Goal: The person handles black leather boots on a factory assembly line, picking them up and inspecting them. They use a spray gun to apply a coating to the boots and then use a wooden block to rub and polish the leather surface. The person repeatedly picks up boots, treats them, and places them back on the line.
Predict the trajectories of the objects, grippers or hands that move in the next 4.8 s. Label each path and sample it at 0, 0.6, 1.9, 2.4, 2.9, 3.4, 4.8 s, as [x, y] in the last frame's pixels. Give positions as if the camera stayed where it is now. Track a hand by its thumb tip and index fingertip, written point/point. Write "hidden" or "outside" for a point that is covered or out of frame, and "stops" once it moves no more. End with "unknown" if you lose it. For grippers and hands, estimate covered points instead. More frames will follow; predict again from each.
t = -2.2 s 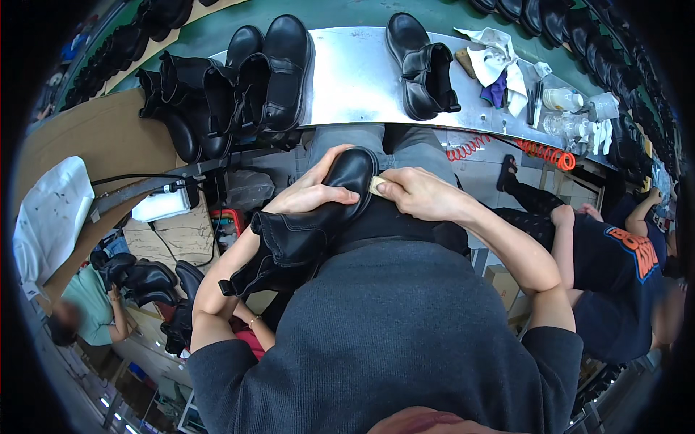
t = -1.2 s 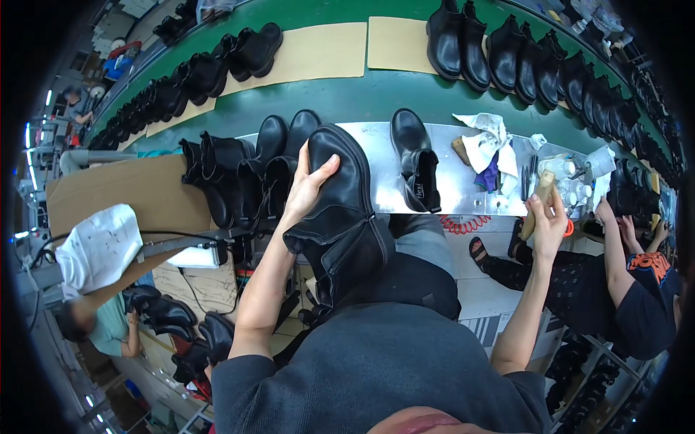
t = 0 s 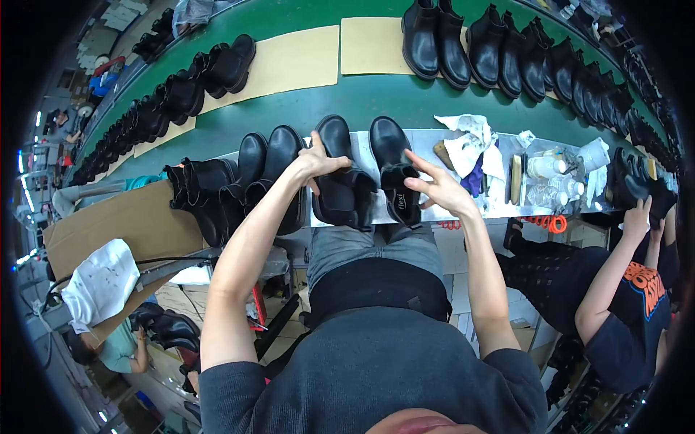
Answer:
black leather ankle boot: [340, 176] [341, 189] [308, 93] [256, 48] stops
black leather ankle boot: [395, 171] [465, 177] [341, 110] [280, 45] stops
black leather ankle boot: [453, 46] [453, 46] [453, 46] [453, 46] [430, 22] [352, 173] [406, 162]
black leather ankle boot: [420, 39] [420, 39] [420, 39] [420, 39] [394, 37] [383, 169] [459, 161]
left hand: [359, 159]/[312, 136] [308, 197]/[326, 170] [299, 112]/[289, 106] [274, 49]/[262, 39] [284, 142]/[270, 116] [367, 151]/[328, 130] [399, 136]/[430, 151]
right hand: [406, 184]/[406, 156] [454, 208]/[445, 189] [428, 170]/[426, 163] [434, 73]/[443, 43] [412, 44]/[416, 35] [419, 181]/[406, 174] [489, 161]/[485, 156]

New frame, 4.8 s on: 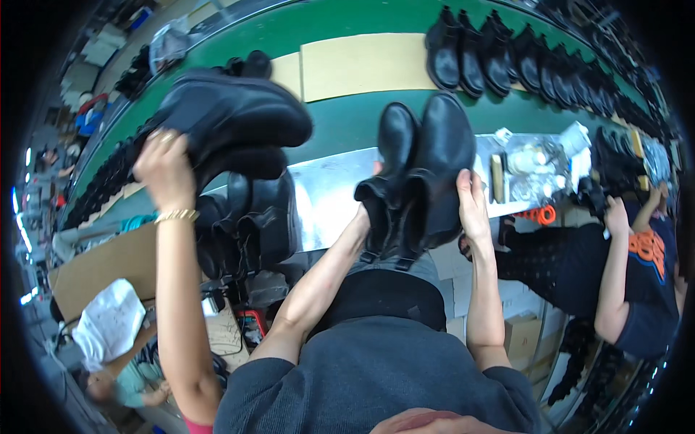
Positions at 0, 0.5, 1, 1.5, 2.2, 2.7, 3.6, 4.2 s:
black leather ankle boot: [388, 179] [365, 189] [375, 181] [369, 175] [348, 117] [345, 204] [340, 239] [336, 242]
black leather ankle boot: [437, 174] [456, 187] [457, 185] [434, 183] [395, 117] [386, 200] [423, 234] [405, 189]
left hand: [377, 157]/[409, 167] [290, 96]/[288, 104] [341, 107]/[337, 98] [341, 177]/[343, 150] [315, 150]/[342, 152] [366, 176]/[318, 157] [357, 189]/[335, 163] [352, 185]/[346, 174]
right hand: [465, 170]/[462, 165] [465, 172]/[436, 165] [468, 176]/[452, 172] [452, 175]/[434, 170] [420, 131]/[402, 140] [373, 176]/[403, 145] [400, 194]/[402, 184] [390, 165]/[408, 136]

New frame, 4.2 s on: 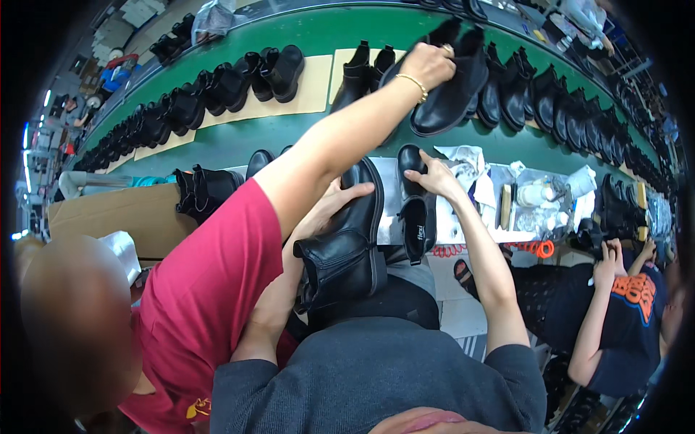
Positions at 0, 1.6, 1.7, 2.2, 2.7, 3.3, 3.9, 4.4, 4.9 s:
black leather ankle boot: [345, 239] [204, 327] [178, 325] [150, 263] [158, 262] [226, 339] [248, 303] [285, 298] [285, 297]
left hand: [374, 184]/[366, 175] [150, 327]/[144, 340] [149, 321]/[147, 333] [126, 254]/[115, 262] [137, 252]/[126, 252] [204, 339]/[204, 340] [246, 287]/[213, 243] [290, 273]/[248, 236] [282, 262]/[242, 232]
right hand: [406, 175]/[426, 151] [438, 80]/[445, 91] [444, 80]/[451, 90] [453, 92]/[461, 90] [466, 81]/[467, 66] [436, 90]/[426, 56] [211, 248]/[213, 239] [257, 239]/[265, 231] [249, 233]/[248, 225]

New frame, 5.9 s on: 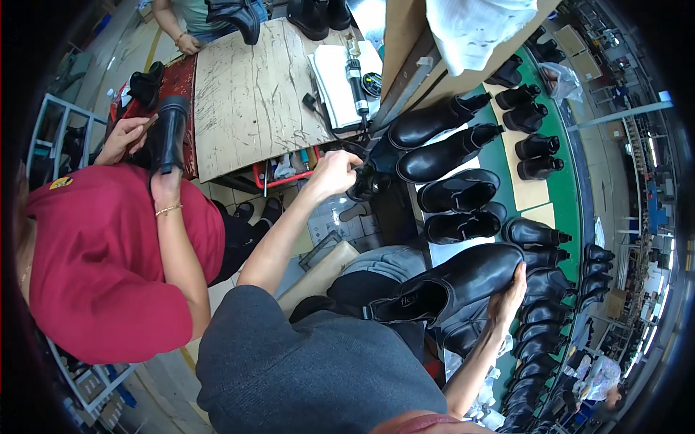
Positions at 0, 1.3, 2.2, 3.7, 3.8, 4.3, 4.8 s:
black leather ankle boot: [451, 286] [451, 295] [452, 296] [480, 296] [473, 290] [522, 282] [531, 282]
black leather ankle boot: [462, 331] [462, 331] [462, 331] [475, 327] [473, 323] [534, 321] [542, 322]
black power cord with plug: [335, 137] [283, 167] [281, 194] hidden hidden hidden hidden
left hand: [349, 174]/[356, 164] [238, 174]/[243, 169] [245, 190]/[242, 188] [483, 297]/[485, 273] [484, 292]/[477, 268] [521, 266]/[514, 287] [524, 265]/[514, 287]
right hand: [524, 267]/[514, 258] [525, 279]/[515, 268] [523, 275]/[511, 265] [477, 332]/[470, 333] [474, 325]/[466, 326] [523, 330]/[513, 314] [530, 328]/[515, 317]

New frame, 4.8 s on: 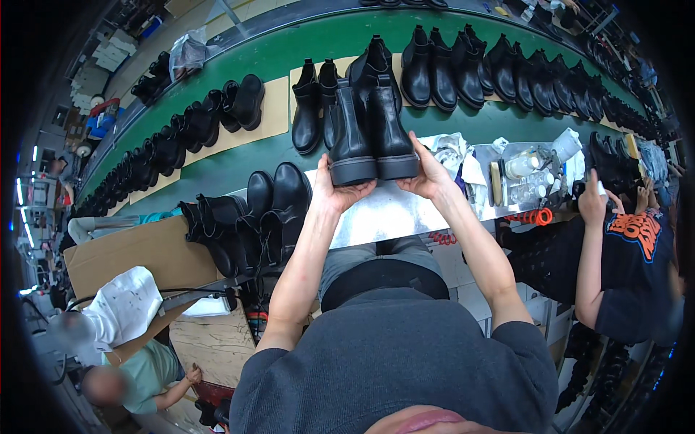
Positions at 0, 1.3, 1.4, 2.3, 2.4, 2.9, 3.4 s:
black leather ankle boot: [351, 136] [345, 217] [348, 217] [336, 229] [338, 228] [342, 228] [338, 208]
black leather ankle boot: [392, 130] [427, 216] [430, 217] [423, 222] [426, 220] [429, 221] [430, 195]
left hand: [324, 155]/[357, 157] [349, 167]/[350, 164] [353, 167]/[355, 164] [337, 169]/[350, 168] [338, 163]/[344, 162] [334, 159]/[340, 155] [350, 158]/[320, 146]
right hand: [414, 131]/[397, 152] [396, 162]/[392, 182] [400, 164]/[395, 182] [392, 173]/[383, 175] [396, 172]/[383, 176] [399, 174]/[388, 180] [414, 149]/[404, 141]

